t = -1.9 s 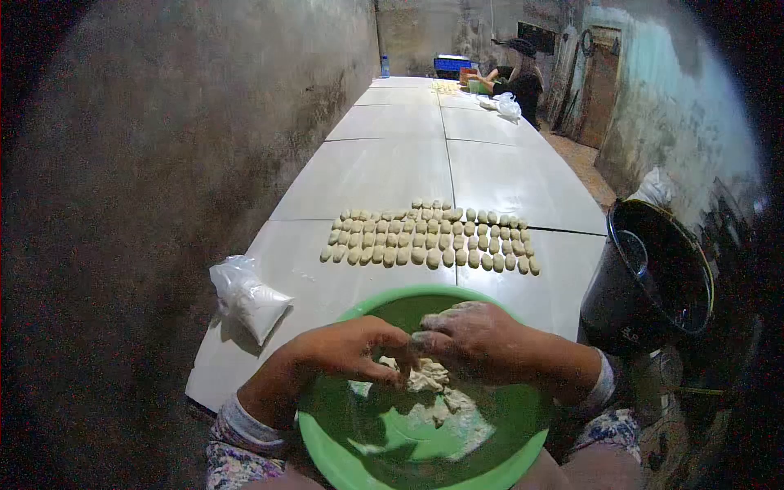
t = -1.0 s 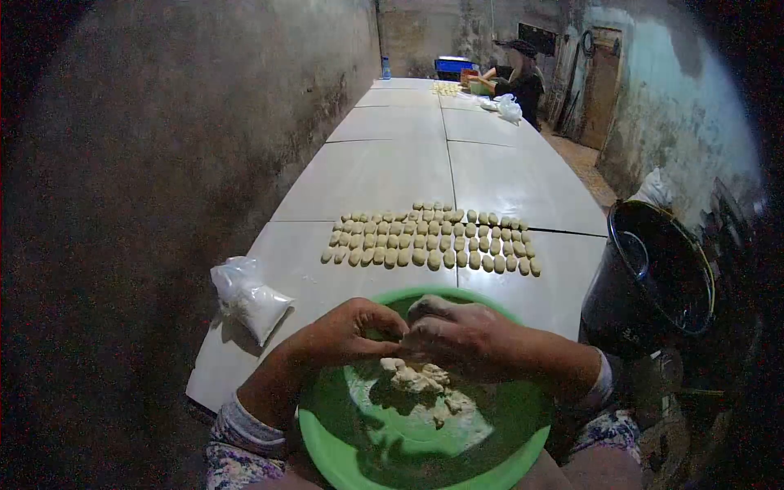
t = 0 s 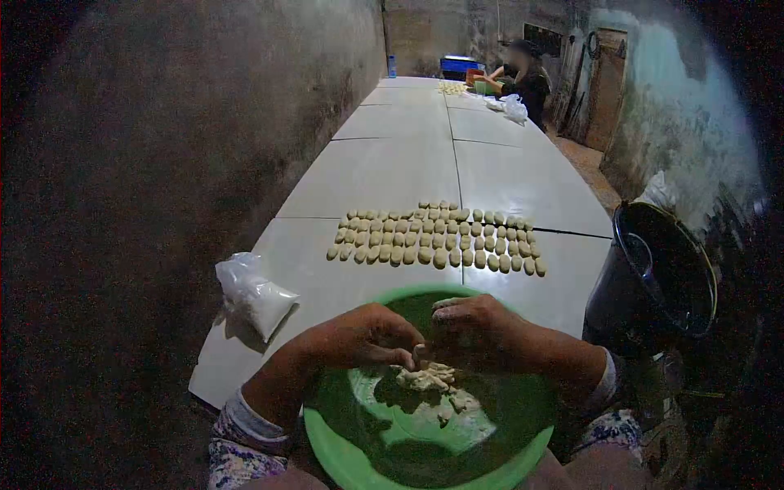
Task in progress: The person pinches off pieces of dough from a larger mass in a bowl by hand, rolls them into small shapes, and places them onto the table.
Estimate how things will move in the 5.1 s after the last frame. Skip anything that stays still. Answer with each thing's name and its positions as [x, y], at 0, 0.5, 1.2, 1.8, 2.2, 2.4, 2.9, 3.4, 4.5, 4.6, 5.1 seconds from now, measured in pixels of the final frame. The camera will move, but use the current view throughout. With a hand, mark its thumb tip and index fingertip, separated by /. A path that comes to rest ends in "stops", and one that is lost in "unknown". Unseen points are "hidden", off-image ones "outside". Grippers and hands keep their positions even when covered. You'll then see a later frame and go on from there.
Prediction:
small oval dough piece: [419, 350] [413, 330] [411, 357] [414, 346] [416, 338] [417, 334] [415, 317] [420, 333] [413, 327] hidden hidden
left hand: [412, 355]/[419, 348] [412, 335]/[404, 354] [414, 352]/[402, 360] [414, 352]/[405, 336] [417, 360]/[416, 351] [416, 345]/[421, 343] [413, 312]/[413, 338] [413, 331]/[414, 337] [414, 345]/[418, 350] [413, 347]/[416, 353] [411, 362]/[417, 361]
right hand: [437, 353]/[437, 342] [431, 349]/[431, 338] [436, 357]/[427, 346] [435, 327]/[425, 312] [436, 342]/[432, 328] [437, 342]/[431, 324] [440, 324]/[435, 318] [438, 346]/[431, 327] [431, 346]/[410, 314] [432, 353]/[409, 322] [438, 362]/[425, 348]

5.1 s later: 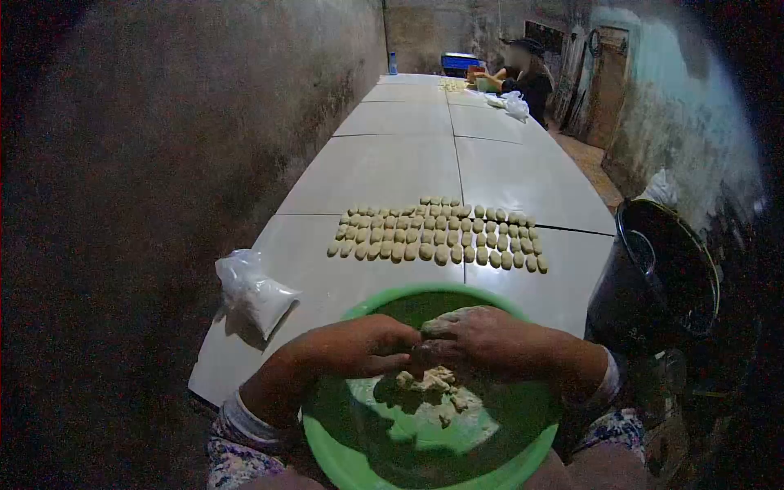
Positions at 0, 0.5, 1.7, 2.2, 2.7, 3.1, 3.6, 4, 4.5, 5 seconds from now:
left hand: [412, 360]/[418, 359] [411, 363]/[416, 357] [422, 352]/[434, 344] [422, 345]/[430, 340] [419, 354]/[419, 360] [415, 341]/[419, 343] [418, 335]/[424, 341] [421, 341]/[419, 347] [419, 345]/[419, 352] [418, 352]/[435, 346]
right hand: [440, 360]/[426, 345] [444, 366]/[424, 352] [443, 345]/[418, 319] [444, 339]/[420, 315] [442, 352]/[426, 334] [433, 344]/[427, 316] [434, 341]/[430, 327] [438, 344]/[437, 332] [439, 357]/[431, 335] [433, 360]/[424, 335]

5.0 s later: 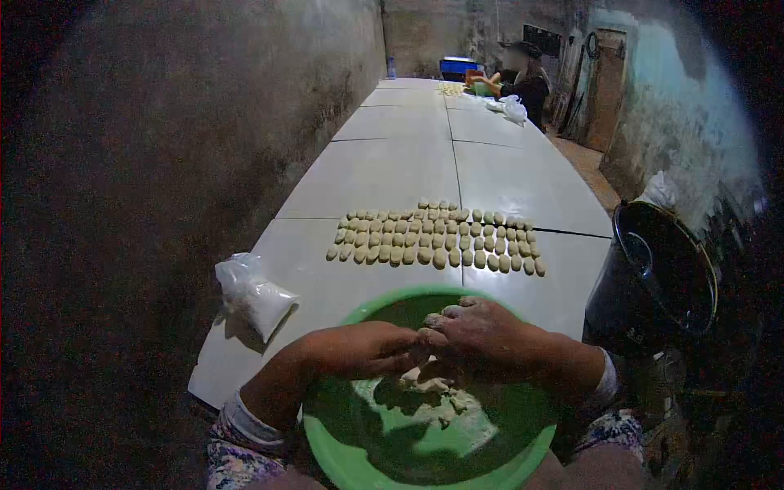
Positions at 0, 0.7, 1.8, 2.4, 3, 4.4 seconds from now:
small oval dough piece: hidden [413, 354] hidden [424, 341] [428, 330] [420, 331]
left hand: [416, 353]/[433, 348] [420, 380]/[434, 358] [413, 346]/[431, 344] [408, 355]/[423, 349] [419, 329]/[414, 338] [410, 341]/[416, 340]
right hand: [431, 362]/[422, 337] [435, 368]/[431, 348] [433, 360]/[426, 328] [432, 352]/[425, 317] [432, 331]/[436, 322] [431, 333]/[422, 316]

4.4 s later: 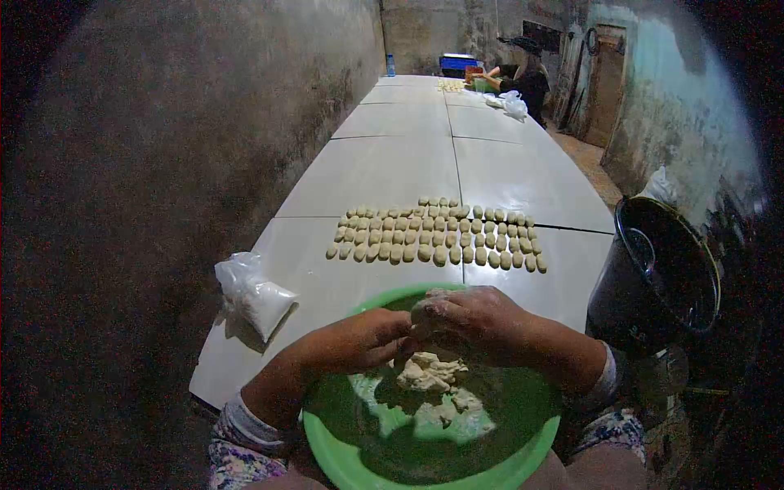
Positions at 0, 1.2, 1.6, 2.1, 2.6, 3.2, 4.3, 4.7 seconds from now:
green plastic bowl: [431, 394] [431, 394] [431, 394] [431, 394] [431, 394] [424, 379] [422, 363] [423, 366]
small oval dough piece: [420, 331] [425, 331] [426, 329] [422, 330] [424, 321] [491, 195] [469, 201] [465, 204]
left hand: [410, 341]/[416, 339] [417, 343]/[414, 348] [419, 340]/[427, 345] [420, 340]/[418, 348] [415, 328]/[413, 340] [373, 309]/[389, 270] [378, 286]/[385, 267] [376, 291]/[386, 271]
right hand: [431, 333]/[422, 316] [429, 328]/[432, 320] [435, 334]/[431, 317] [434, 336]/[433, 321] [440, 322]/[431, 311] [496, 182]/[494, 181] [469, 196]/[474, 196] [472, 179]/[477, 174]

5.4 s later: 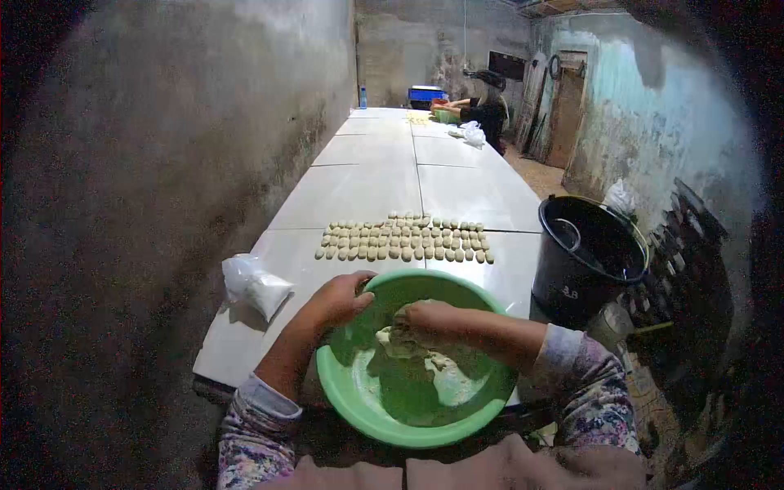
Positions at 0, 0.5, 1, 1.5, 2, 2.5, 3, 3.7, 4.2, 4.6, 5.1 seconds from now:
green plastic bowl: [416, 359] [409, 379] stops
large ragged dough mass: [402, 342] [392, 355] [395, 367] [394, 374] [410, 368] [420, 378] [423, 378] [433, 384] [436, 386] [428, 386] [428, 399]
small dough piece: hidden hidden hidden hidden hidden [381, 340] [373, 329] [400, 364] [390, 364] [389, 363] [370, 324]
left hand: [370, 295]/[375, 277] [384, 341]/[395, 319] [376, 376]/[389, 357] [385, 376]/[389, 368] [389, 360]/[391, 357] [389, 340]/[382, 340] [376, 317]/[376, 324] [396, 364]/[390, 356] [383, 370]/[382, 359] [393, 367]/[390, 356] [378, 320]/[364, 332]
right hand: [400, 336]/[401, 328] [393, 347]/[385, 343] [393, 366]/[392, 372] [394, 379]/[388, 374] [416, 375]/[398, 365] [439, 381]/[414, 372] [443, 387]/[423, 375] [415, 375]/[410, 363] [436, 382]/[428, 375] [417, 370]/[408, 359] [437, 398]/[429, 391]

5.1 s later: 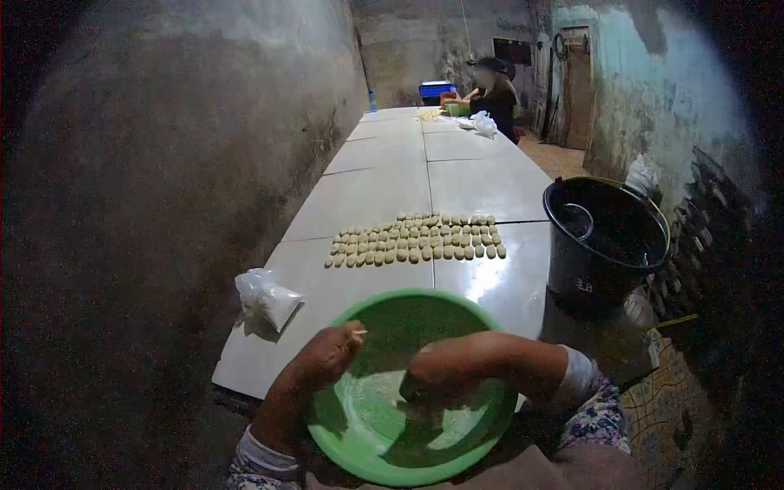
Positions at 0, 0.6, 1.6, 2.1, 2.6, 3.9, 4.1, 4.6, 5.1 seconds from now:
large ragged dough mass: [424, 407] [421, 392] [414, 386] stops
small dough piece: [358, 333] [364, 344] [386, 336] [390, 336] [383, 332] [375, 325] [373, 331] [368, 321] [375, 326]
left hand: [361, 330]/[355, 340] [373, 347]/[361, 357] [391, 343]/[405, 336] [387, 342]/[395, 347] [387, 331]/[394, 335] [375, 321]/[369, 332] [378, 329]/[374, 336] [372, 316]/[365, 331] [382, 327]/[385, 333]
right hand: [427, 407]/[422, 399] [423, 383]/[419, 367] [397, 328]/[389, 304] [404, 335]/[395, 327] [405, 337]/[394, 323] [411, 370]/[406, 364] [418, 364]/[409, 361] [415, 370]/[415, 359] [398, 337]/[394, 323]

